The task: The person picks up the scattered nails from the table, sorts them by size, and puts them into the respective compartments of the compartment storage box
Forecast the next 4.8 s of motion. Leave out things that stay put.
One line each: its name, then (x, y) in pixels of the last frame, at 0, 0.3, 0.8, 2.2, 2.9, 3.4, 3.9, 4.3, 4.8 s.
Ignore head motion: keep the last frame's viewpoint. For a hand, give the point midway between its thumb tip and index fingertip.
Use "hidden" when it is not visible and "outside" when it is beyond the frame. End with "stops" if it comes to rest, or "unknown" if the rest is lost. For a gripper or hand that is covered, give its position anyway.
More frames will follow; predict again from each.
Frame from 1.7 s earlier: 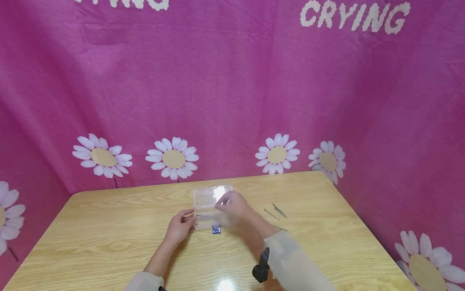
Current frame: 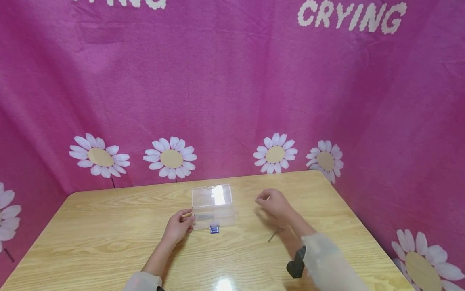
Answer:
medium steel nail: hidden hidden hidden hidden hidden (278, 208) (279, 202) (275, 204) (269, 204)
right hand: (258, 198) (267, 200) (277, 204) (281, 209) (281, 210) (283, 209) (284, 202) (280, 203) (274, 203)

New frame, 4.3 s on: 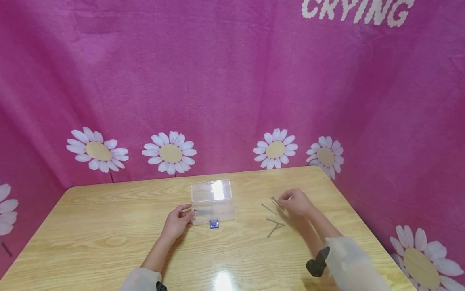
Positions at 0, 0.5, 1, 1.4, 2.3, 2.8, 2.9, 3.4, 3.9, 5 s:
medium steel nail: (275, 200) (268, 200) (261, 202) (254, 202) (243, 203) (236, 204) (234, 204) (226, 204) (218, 203) (203, 204)
right hand: (279, 199) (274, 199) (266, 201) (260, 200) (250, 201) (243, 203) (242, 203) (234, 203) (226, 202) (211, 203)

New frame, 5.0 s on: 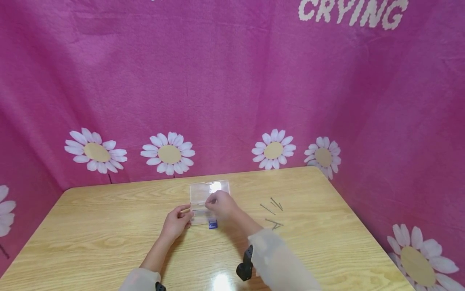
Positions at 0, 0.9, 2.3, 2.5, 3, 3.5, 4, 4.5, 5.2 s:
right hand: (210, 203) (208, 205) (226, 197) (232, 195) (245, 193) (256, 193) (267, 195) (277, 198) (280, 204)

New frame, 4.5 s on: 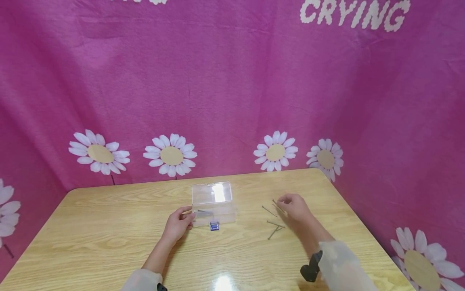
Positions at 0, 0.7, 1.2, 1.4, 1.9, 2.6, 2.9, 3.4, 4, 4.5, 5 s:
medium steel nail: (277, 205) (277, 205) (276, 204) (276, 204) (274, 204) (268, 202) (263, 202) (256, 202) (250, 201) (245, 202) (240, 202)
right hand: (279, 200) (282, 205) (281, 205) (281, 205) (281, 205) (276, 202) (270, 202) (264, 202) (257, 200) (252, 201) (248, 200)

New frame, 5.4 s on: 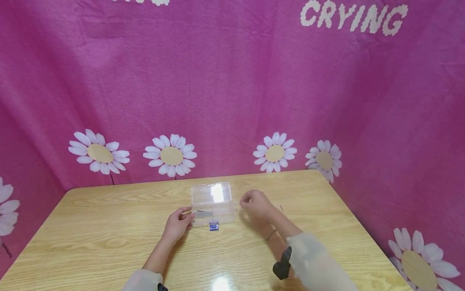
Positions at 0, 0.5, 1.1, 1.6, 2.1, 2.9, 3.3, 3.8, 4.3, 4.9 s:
medium steel nail: (235, 203) (227, 203) (220, 205) (218, 207) (218, 208) hidden hidden hidden hidden hidden
right hand: (243, 201) (235, 202) (229, 204) (228, 204) (228, 205) (234, 199) (245, 200) (259, 202) (271, 206) (275, 211)

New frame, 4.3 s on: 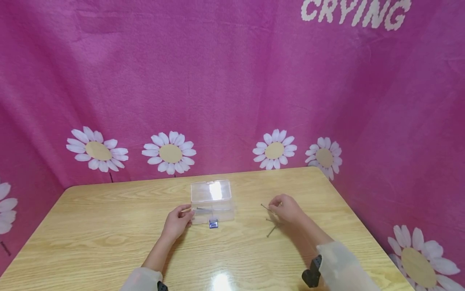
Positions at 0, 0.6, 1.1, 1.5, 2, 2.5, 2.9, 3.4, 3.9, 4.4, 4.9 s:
long steel nail: (267, 209) (268, 208) (267, 209) (266, 209) (262, 206) (255, 203) (249, 201) (242, 200) (235, 199) (230, 199) (224, 202)
right hand: (271, 204) (275, 209) (275, 209) (274, 207) (269, 204) (263, 201) (257, 200) (252, 199) (245, 198) (240, 198) (234, 199)

